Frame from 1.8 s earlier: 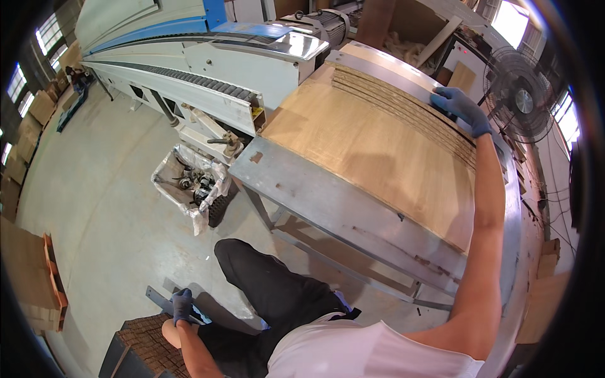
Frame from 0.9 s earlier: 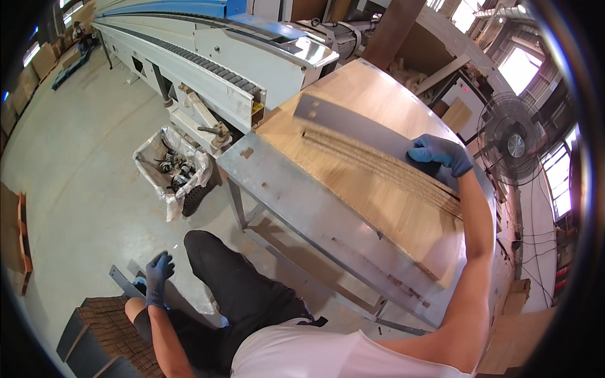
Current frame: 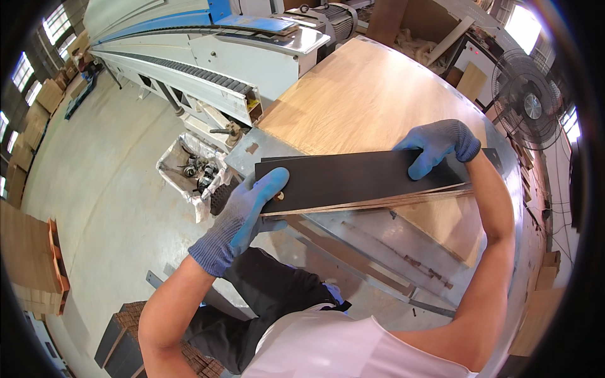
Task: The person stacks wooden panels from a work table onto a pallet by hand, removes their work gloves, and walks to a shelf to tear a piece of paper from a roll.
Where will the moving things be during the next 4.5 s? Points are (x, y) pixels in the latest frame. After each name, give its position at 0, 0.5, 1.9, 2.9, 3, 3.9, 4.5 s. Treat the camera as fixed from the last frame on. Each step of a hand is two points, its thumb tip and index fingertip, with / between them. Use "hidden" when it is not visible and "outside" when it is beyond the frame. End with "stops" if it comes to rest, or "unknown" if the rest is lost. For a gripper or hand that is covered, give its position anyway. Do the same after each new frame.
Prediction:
first bundle of black wooden panels: (364, 180) (364, 194) (374, 172) (391, 166) (385, 165) (183, 260) (117, 352)
left hand: (280, 170)/(284, 175) (273, 199)/(258, 181) (306, 208)/(284, 160) (295, 197)/(278, 157) (299, 198)/(282, 152) (160, 291)/(107, 256) (143, 354)/(124, 331)
right hand: (413, 176)/(400, 166) (412, 193)/(392, 172) (404, 196)/(401, 141) (428, 186)/(420, 136) (431, 186)/(419, 135) (300, 253)/(255, 197) (123, 358)/(113, 339)

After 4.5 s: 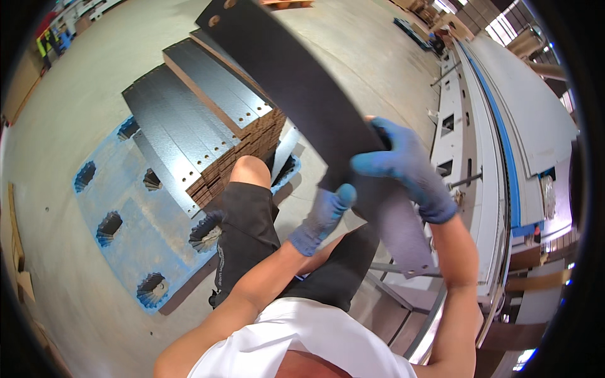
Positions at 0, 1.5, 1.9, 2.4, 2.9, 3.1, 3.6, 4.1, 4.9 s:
first bundle of black wooden panels: (331, 128) (239, 161) (232, 152) (220, 141) (218, 132) (207, 124) (194, 110) (189, 102) (182, 99)
left hand: (356, 192)/(354, 151) (241, 166)/(238, 178) (230, 151)/(222, 165) (220, 142)/(217, 151) (211, 128)/(210, 136) (197, 116)/(198, 126) (187, 111)/(190, 121) (186, 110)/(184, 117) (176, 106)/(170, 113)
right hand: (360, 161)/(359, 137) (312, 225)/(303, 218) (297, 213)/(291, 206) (289, 216)/(288, 219) (273, 198)/(267, 210) (258, 188)/(255, 202) (226, 162)/(230, 179) (216, 147)/(221, 170) (207, 137)/(213, 156)

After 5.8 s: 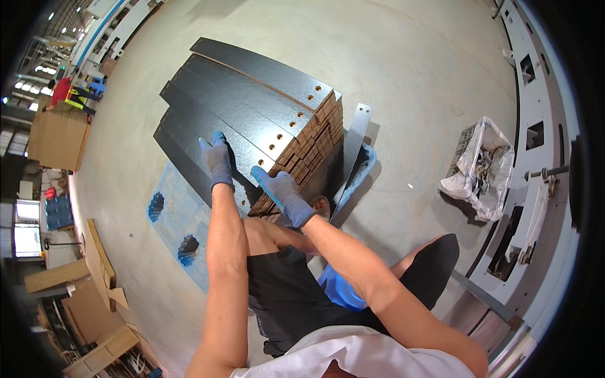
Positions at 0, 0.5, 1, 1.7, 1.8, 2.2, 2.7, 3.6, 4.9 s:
left hand: (218, 131)/(200, 138) (228, 127)/(208, 138) (229, 127)/(211, 138) (227, 129)/(209, 139) (228, 128)/(211, 138) (227, 128)/(210, 138) (227, 128)/(210, 138) (207, 124)/(192, 128) (346, 104)/(342, 92)
right hand: (253, 169)/(273, 181) (277, 172)/(286, 182) (300, 98)/(305, 76) (283, 136)/(284, 117) (282, 136)/(285, 116) (276, 134)/(280, 113) (268, 141)/(268, 129) (423, 150)/(428, 132) unknown

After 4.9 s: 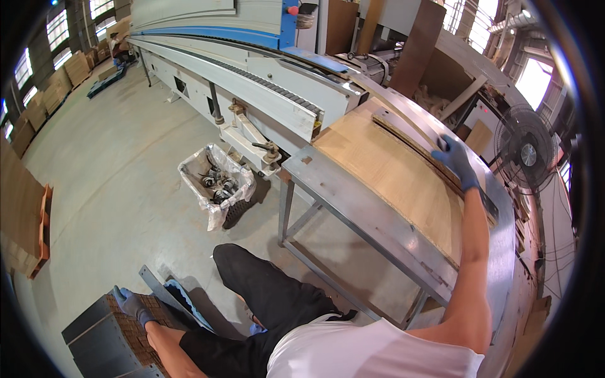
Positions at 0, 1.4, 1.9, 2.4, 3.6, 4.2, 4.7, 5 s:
single black panel with drilled holes: (416, 123) (130, 304) (118, 311) (114, 320) (113, 327) (100, 334) (94, 334) (95, 332)
left hand: (121, 288)/(115, 285) (128, 305)/(130, 298) (117, 352)/(115, 357) (123, 361)/(131, 371) stops
right hand: (439, 159)/(445, 143) (177, 283)/(152, 269) (167, 284)/(148, 275) (163, 298)/(147, 291) (153, 290)/(160, 286) (131, 303)/(138, 307) (119, 315)/(132, 315) (120, 314)/(134, 312)

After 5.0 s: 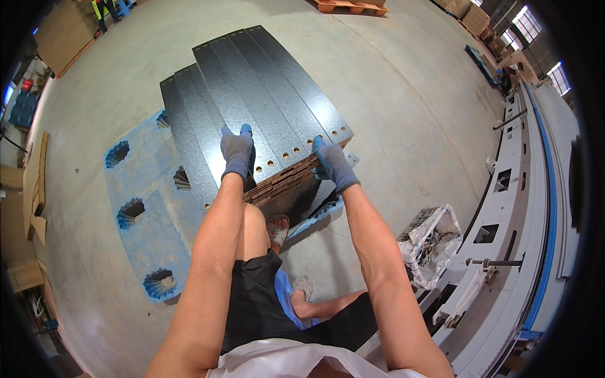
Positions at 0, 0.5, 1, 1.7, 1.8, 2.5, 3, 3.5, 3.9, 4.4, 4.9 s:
left hand: (246, 125)/(228, 130) (237, 122)/(219, 120) (353, 196)/(355, 188) (273, 287)/(279, 285) (262, 282)/(271, 281) (268, 308)/(265, 304) (284, 318)/(288, 309) (290, 305)/(287, 294) (292, 304)/(293, 296) (288, 306)/(289, 296) (294, 305)/(290, 297)
right hand: (315, 139)/(317, 156) (362, 239)/(356, 243) (444, 373)/(452, 371) outside outside outside outside unknown

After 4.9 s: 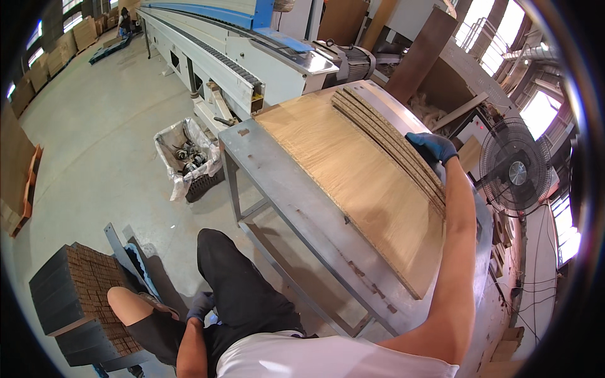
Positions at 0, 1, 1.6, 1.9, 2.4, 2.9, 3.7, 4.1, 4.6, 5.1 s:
second bundle of black wooden panels: (405, 146) (343, 202) (368, 187) (370, 188) (374, 190) (377, 189) (379, 186) (376, 183) (299, 177) (62, 224)
single black panel with drilled holes: (411, 130) (349, 191) (367, 197) (369, 200) (371, 199) (371, 198) (372, 198) (368, 199) (288, 203) (71, 211)
left hand: (218, 297)/(214, 299) (244, 163)/(252, 174) (283, 176)/(282, 122) (298, 181)/(281, 130) (306, 188)/(289, 132) (311, 188)/(292, 132) (312, 186)/(294, 134) (307, 178)/(297, 130) (206, 212)/(184, 145) (99, 286)/(77, 238)
right hand: (409, 134)/(407, 144) (379, 208)/(367, 195) (391, 213)/(392, 168) (390, 218)/(395, 172) (401, 221)/(409, 174) (406, 223)/(411, 173) (403, 220)/(410, 168) (402, 217)/(407, 171) (347, 230)/(351, 168) (62, 292)/(44, 241)

